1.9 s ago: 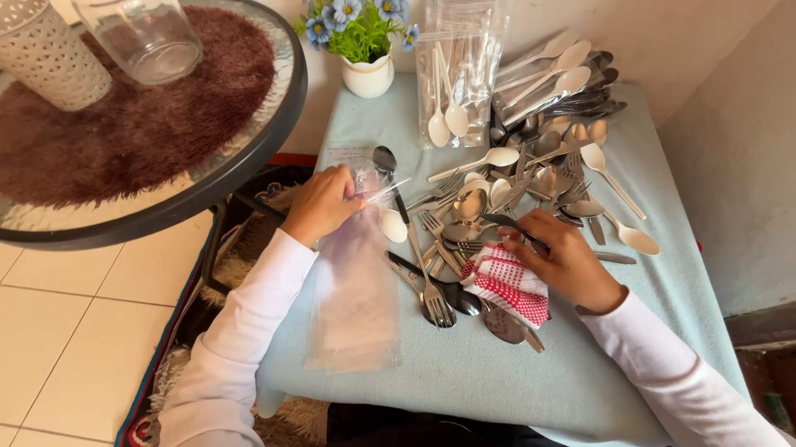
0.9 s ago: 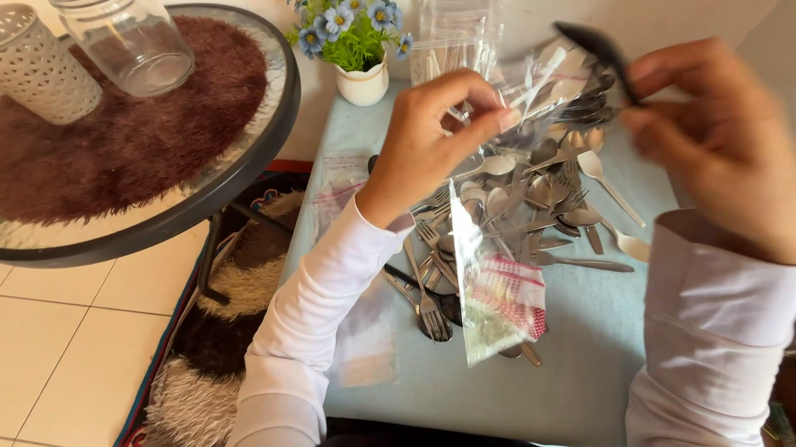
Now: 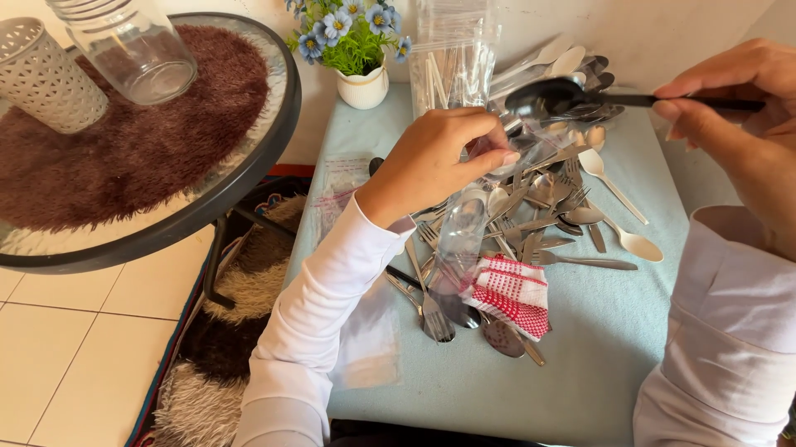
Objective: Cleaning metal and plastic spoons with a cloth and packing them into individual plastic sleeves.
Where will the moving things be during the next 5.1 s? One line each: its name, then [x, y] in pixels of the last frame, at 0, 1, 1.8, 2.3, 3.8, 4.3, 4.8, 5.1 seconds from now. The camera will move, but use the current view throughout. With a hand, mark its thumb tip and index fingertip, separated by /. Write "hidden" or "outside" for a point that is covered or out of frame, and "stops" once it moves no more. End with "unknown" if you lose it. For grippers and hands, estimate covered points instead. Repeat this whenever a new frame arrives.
clear plastic sleeve: [479, 211] [465, 219] [476, 211] [485, 212] [426, 237] hidden hidden hidden
black plastic spoon: [632, 99] [580, 151] [635, 126] [537, 163] [419, 268] hidden hidden hidden
black plastic spoon: [433, 294] [433, 294] [433, 294] [433, 294] [433, 294] [433, 294] [444, 289] [459, 285]
red and white checkered cloth: [509, 294] [509, 294] [509, 294] [509, 294] [513, 258] [477, 237] [444, 219] [438, 215]
left hand: [513, 156]/[498, 158] [517, 156]/[501, 161] [522, 164]/[483, 160] [527, 146]/[515, 151] [529, 185]/[536, 158] [472, 259]/[473, 241] [445, 236]/[441, 216] [435, 231]/[435, 207]
right hand: [657, 103]/[668, 90] [610, 142]/[597, 130] [668, 121]/[662, 98] [605, 163]/[598, 82] [527, 250]/[525, 238] [533, 249]/[502, 245] [459, 316]/[453, 307] [487, 299]/[475, 285]

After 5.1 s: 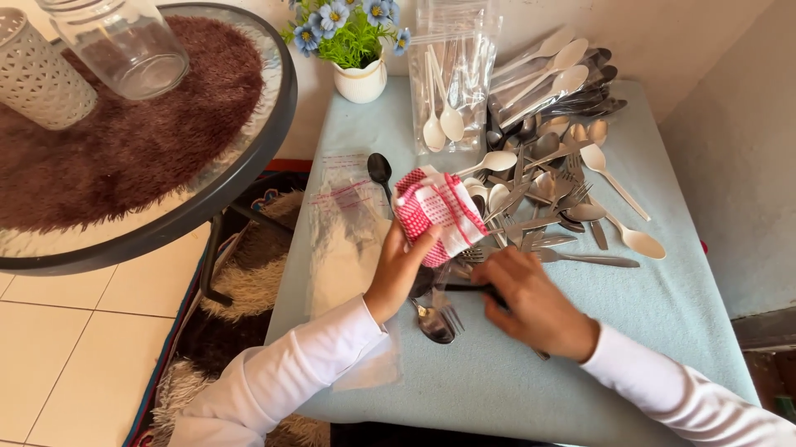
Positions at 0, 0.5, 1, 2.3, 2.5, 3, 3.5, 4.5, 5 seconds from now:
black plastic spoon: [460, 287] [531, 218] [497, 272] [498, 270] [500, 270] [494, 285] [478, 281] [479, 280] [487, 270]
red and white checkered cloth: [439, 215] [454, 232] [463, 239] [458, 226] [467, 233] [463, 249] [431, 233] [457, 256] [469, 245]
left hand: [435, 231]/[435, 206] [454, 245]/[447, 212] [454, 250]/[460, 228] [447, 237]/[453, 205] [452, 247]/[459, 209] [470, 279]/[468, 239] [450, 246]/[445, 226] [474, 284]/[482, 257] [469, 284]/[472, 237]
right hand: [488, 300]/[476, 285] [563, 207]/[557, 203] [504, 288]/[478, 271] [503, 277]/[493, 269] [504, 276]/[494, 268] [491, 297]/[487, 290] [487, 298]/[487, 308] [488, 304]/[480, 315] [493, 294]/[499, 317]

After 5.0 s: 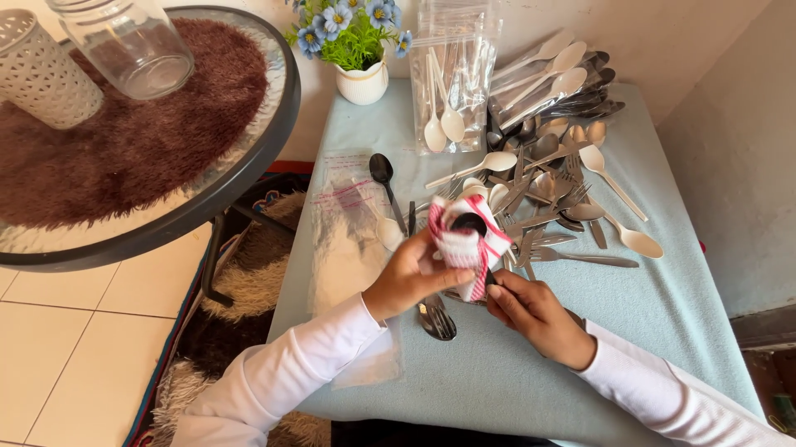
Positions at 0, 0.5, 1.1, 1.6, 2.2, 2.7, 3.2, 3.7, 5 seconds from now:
black plastic spoon: [485, 264] [469, 280] [467, 286] [464, 271] [471, 288] [464, 280] [481, 281] [480, 266] [506, 279]
red and white checkered cloth: [468, 242] [447, 232] [457, 240] [440, 234] [460, 248] [436, 235] [469, 272] [471, 269] [490, 288]
left hand: [468, 279]/[471, 234] [457, 261]/[460, 252] [468, 261]/[474, 253] [451, 245]/[446, 226] [473, 275]/[479, 268] [451, 256]/[462, 241] [484, 293]/[489, 285] [483, 288]/[482, 283] [502, 317]/[504, 278]
right hand: [491, 290]/[498, 313] [477, 310]/[463, 322] [470, 322]/[455, 333] [476, 303]/[460, 316] [471, 321]/[451, 327] [471, 318]/[450, 326] [477, 314]/[470, 339] [483, 308]/[479, 327] [486, 317]/[488, 307]

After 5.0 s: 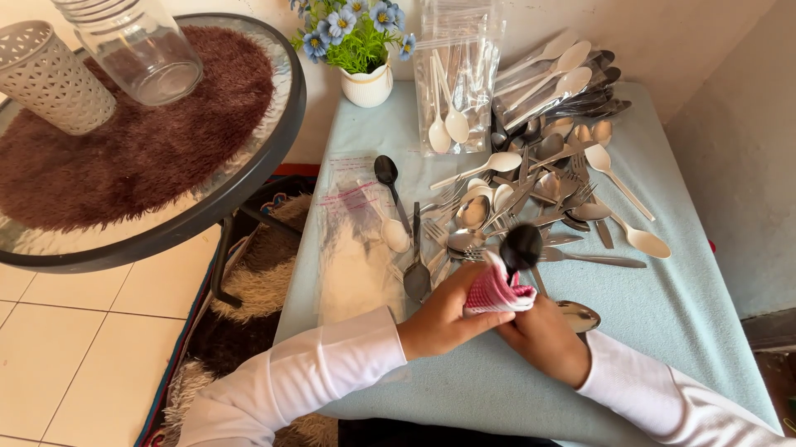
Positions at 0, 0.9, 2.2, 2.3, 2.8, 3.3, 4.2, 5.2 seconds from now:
clear plastic sleeve: [417, 236] [417, 236] [417, 234] [417, 235] [423, 227] [560, 115] [477, 191] [486, 199]
black plastic spoon: [417, 253] [417, 253] [419, 252] [418, 253] [424, 248] [529, 188] [465, 217] [466, 235]
black plastic spoon: [514, 279] [510, 257] [533, 261] [536, 258] [534, 253] [670, 59] [624, 57] [601, 115]
red and white checkered cloth: [498, 288] [496, 295] [517, 346] stops
left hand: [509, 317]/[511, 278] [503, 323]/[511, 310] [418, 213]/[397, 199] [420, 213]/[403, 205] [423, 184]/[429, 176] [507, 130]/[540, 81] [497, 138]/[495, 141] [507, 158]/[498, 160]
right hand: [493, 317]/[495, 307] [527, 325]/[502, 255] [522, 283]/[512, 279] [522, 283]/[512, 279] [530, 267]/[515, 261] [606, 92]/[616, 65] [635, 79]/[633, 31] [652, 93]/[624, 110]

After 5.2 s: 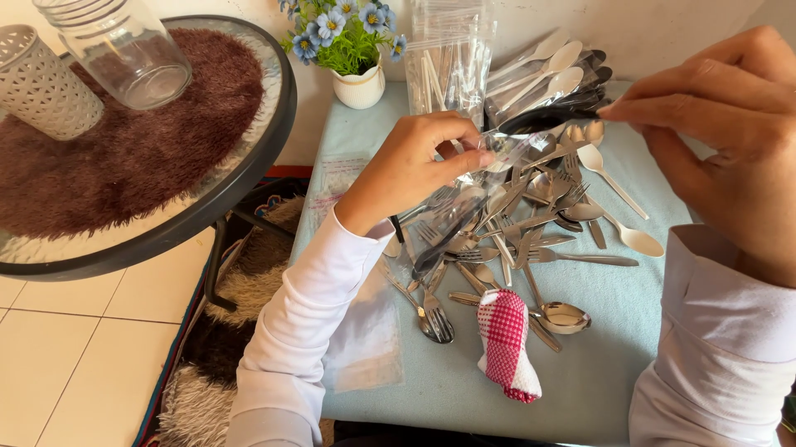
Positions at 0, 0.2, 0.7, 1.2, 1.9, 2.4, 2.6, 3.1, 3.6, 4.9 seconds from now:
clear plastic sleeve: [473, 199] [471, 203] [472, 206] [502, 182] [532, 146] [550, 148] [546, 149] [537, 153] [545, 158] [553, 68]
black plastic spoon: [448, 236] [446, 238] [444, 233] [517, 207] [553, 180] [579, 166] [578, 159] [566, 152] [575, 158] [561, 72]
black plastic spoon: [585, 114] [581, 112] [559, 155] [480, 80] [503, 174] [514, 176] [514, 172] [510, 164] [519, 172] [552, 53]
left hand: [493, 158]/[485, 160] [496, 163]/[477, 172] [502, 179]/[503, 178] [474, 107]/[491, 100] [455, 89]/[472, 57] [502, 129]/[496, 95] [501, 126]/[507, 105] [495, 123]/[493, 120] [502, 130]/[501, 121] [537, 101]/[513, 74]
right hand: [634, 92]/[606, 109] [637, 91]/[608, 113] [602, 144]/[581, 135] [564, 161]/[586, 36] [547, 146]/[555, 64] [578, 107]/[634, 79] [573, 108]/[599, 81] [578, 112]/[579, 97] [586, 117]/[592, 97] [667, 93]/[672, 61]

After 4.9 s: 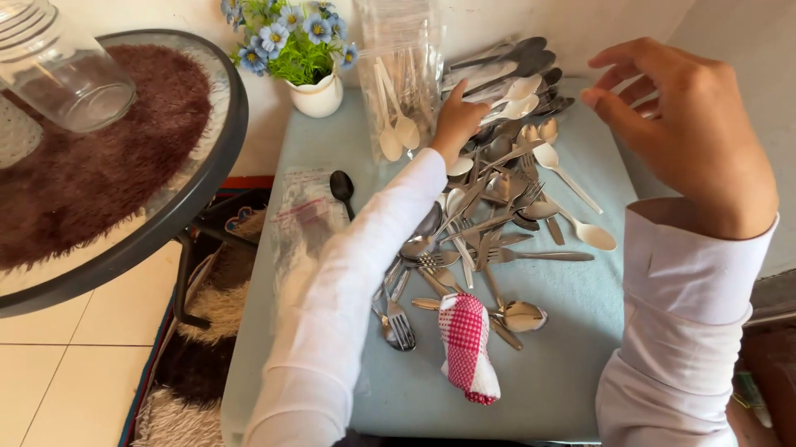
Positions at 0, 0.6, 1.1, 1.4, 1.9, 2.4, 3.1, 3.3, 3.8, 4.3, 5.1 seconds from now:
clear plastic sleeve: [500, 72] [472, 74] stops
black plastic spoon: [507, 76] [483, 80] stops
black plastic spoon: [498, 57] [474, 62] stops
red and white checkered cloth: [468, 348] [468, 348] [433, 315] [406, 342] [410, 355] [417, 343] [405, 270] [404, 267] [403, 261] [440, 214] [399, 256]
black plastic spoon: [348, 207] [348, 207] [348, 207] [348, 207] [367, 200] [442, 217] hidden hidden hidden [405, 283] hidden
white plastic spoon: [444, 173] [444, 173] [444, 173] [444, 173] [444, 173] [444, 173] [423, 177] [436, 150] [446, 235] [518, 213] [437, 251]
left hand: [487, 105]/[464, 78] [399, 268]/[411, 259] [423, 317]/[418, 269] [411, 316]/[413, 305] [397, 367]/[422, 331] [415, 348]/[421, 325] [396, 253]/[406, 239] [383, 239]/[402, 237] [407, 287]/[394, 256] [383, 248]/[407, 258] [397, 264]/[394, 226]
right hand: [591, 98]/[593, 67] [476, 275]/[428, 267] [408, 269]/[394, 273] [355, 208]/[361, 220] [381, 212]/[395, 210] [469, 239]/[459, 227] [433, 200]/[424, 174] [443, 161]/[436, 158] [423, 275]/[438, 232] [484, 236]/[517, 238] [441, 291]/[420, 247]

